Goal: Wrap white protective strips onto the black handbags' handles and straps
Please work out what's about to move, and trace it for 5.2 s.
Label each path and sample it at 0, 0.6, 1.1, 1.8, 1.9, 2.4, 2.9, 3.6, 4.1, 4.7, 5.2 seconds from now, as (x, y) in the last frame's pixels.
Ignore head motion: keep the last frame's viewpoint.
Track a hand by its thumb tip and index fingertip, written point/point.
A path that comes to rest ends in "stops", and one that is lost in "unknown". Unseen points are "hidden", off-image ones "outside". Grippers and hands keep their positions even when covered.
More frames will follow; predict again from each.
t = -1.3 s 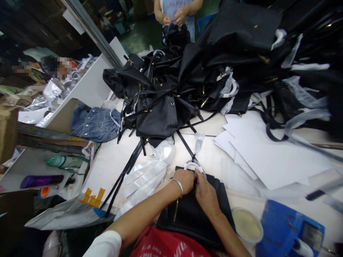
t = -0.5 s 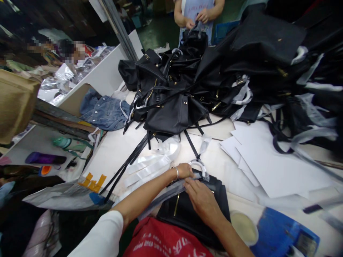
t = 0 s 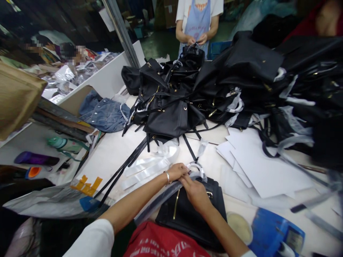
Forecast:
black handbag with gold zipper: (192, 212) (185, 220) (179, 234) (188, 215) (190, 216) (204, 224) (207, 228) (196, 232) (199, 227) (190, 229) (173, 232)
white protective wrapping sheet: hidden hidden hidden hidden hidden hidden hidden hidden (241, 187) (241, 197) (172, 218)
left hand: (189, 171)/(188, 174) (146, 217)/(148, 225) (174, 168)/(173, 173) (164, 197)/(162, 200) (172, 200)/(168, 200) (181, 201)/(178, 193) (187, 206)/(186, 202) (181, 205)/(181, 208) (176, 204)/(178, 198) (179, 205)/(182, 206) (168, 202)/(175, 194)
right hand: (187, 186)/(179, 178) (202, 178)/(195, 171) (139, 230)/(144, 213) (200, 180)/(199, 180) (197, 181)/(197, 179) (244, 211)/(237, 206) (240, 197)/(238, 192) (242, 202)/(240, 191) (257, 198)/(251, 194) (263, 213)/(279, 199) (176, 196)/(174, 187)

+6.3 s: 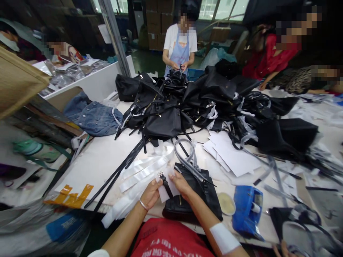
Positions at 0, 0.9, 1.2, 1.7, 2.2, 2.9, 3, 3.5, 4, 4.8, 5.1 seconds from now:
black handbag with gold zipper: (194, 196) (195, 192) (195, 192) (196, 193) (197, 193) (196, 192) (195, 192) (193, 192) (194, 191) (198, 191) (200, 191)
white protective wrapping sheet: (167, 188) (170, 179) (173, 181) (175, 181) (176, 177) (175, 179) (174, 180) (175, 181) (179, 179) (190, 180) (193, 179)
left hand: (163, 180)/(167, 174) (166, 170)/(169, 169) (170, 172)/(172, 170) (172, 172)/(174, 170) (175, 170)/(176, 168) (177, 170)/(177, 170) (177, 170)/(178, 171) (179, 171)/(178, 170) (181, 172)/(180, 169) (189, 179)/(192, 181) (192, 185)/(196, 179)
right hand: (168, 174)/(165, 171) (176, 177)/(179, 169) (177, 180)/(182, 171) (178, 181)/(179, 174) (180, 180)/(181, 173) (181, 181)/(178, 174) (185, 176)/(179, 177) (182, 172)/(180, 173) (183, 172)/(183, 175) (193, 175)/(194, 180) (196, 176)/(197, 182)

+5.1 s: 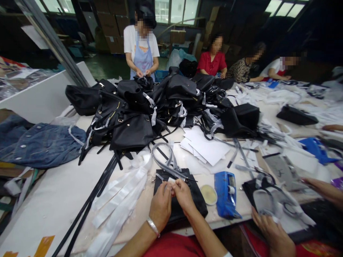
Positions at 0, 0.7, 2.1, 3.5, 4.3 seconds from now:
black handbag with gold zipper: (178, 198) (181, 203) (178, 199) (172, 198) (171, 201)
white protective wrapping sheet: (170, 186) (169, 198) (166, 197) (159, 196) (158, 198)
left hand: (170, 194)/(174, 186) (176, 192)/(172, 191) (172, 189)/(169, 190) (162, 184)/(161, 187) (154, 195)/(161, 201)
right hand: (173, 183)/(175, 188) (234, 198)/(232, 199) (233, 224)/(233, 226) (172, 181)/(172, 174) (168, 183)/(166, 180)

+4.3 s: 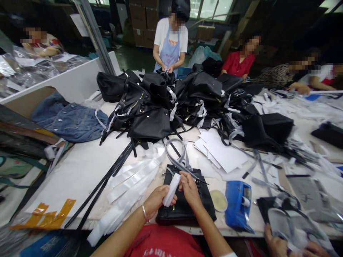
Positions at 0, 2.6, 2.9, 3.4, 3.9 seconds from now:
left hand: (169, 186)/(175, 193) (175, 189)/(175, 193) (176, 191)/(175, 195) (173, 198)/(175, 194) (173, 185)/(174, 193)

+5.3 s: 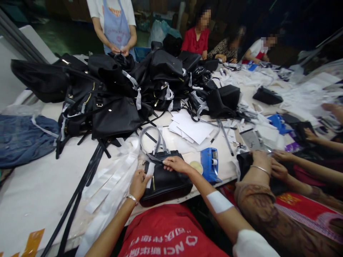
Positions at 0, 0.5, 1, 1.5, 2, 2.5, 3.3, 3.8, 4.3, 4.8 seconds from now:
black handbag with gold zipper: (165, 178) (170, 176) (171, 175) (172, 173) (171, 173) (171, 175) (172, 176) (176, 175) (173, 175) (176, 173)
white protective wrapping sheet: hidden hidden hidden hidden hidden (185, 155) (186, 164) stops
left hand: (150, 176)/(148, 179) (150, 173)/(151, 163) (152, 146)/(151, 148) (151, 156)/(149, 154) (140, 165)/(145, 158) (190, 167)/(185, 168) (185, 165)/(185, 167) (192, 160)/(189, 161) (189, 159)/(187, 157) unknown
right hand: (168, 160)/(170, 164) (183, 173)/(186, 173) (182, 170)/(184, 163) (183, 165)/(183, 162) (191, 148)/(187, 145) (196, 154)/(193, 155) (193, 169)/(190, 165) (194, 171)/(191, 166) (193, 171)/(190, 164) (195, 161)/(190, 159)

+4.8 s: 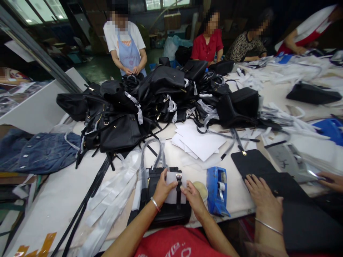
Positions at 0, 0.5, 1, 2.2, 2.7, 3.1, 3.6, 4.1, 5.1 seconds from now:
white protective wrapping sheet: (175, 187) (177, 186) (181, 183) (181, 189) (185, 186) (188, 189) (186, 190) (191, 189) (181, 198)
right hand: (184, 187)/(181, 183) (185, 186)/(187, 177) (187, 187)/(186, 179) (186, 182)/(185, 182) (188, 181)/(188, 182) (190, 184)/(189, 186) (191, 184)/(191, 188) (193, 187)/(191, 188) (228, 208)/(227, 211)

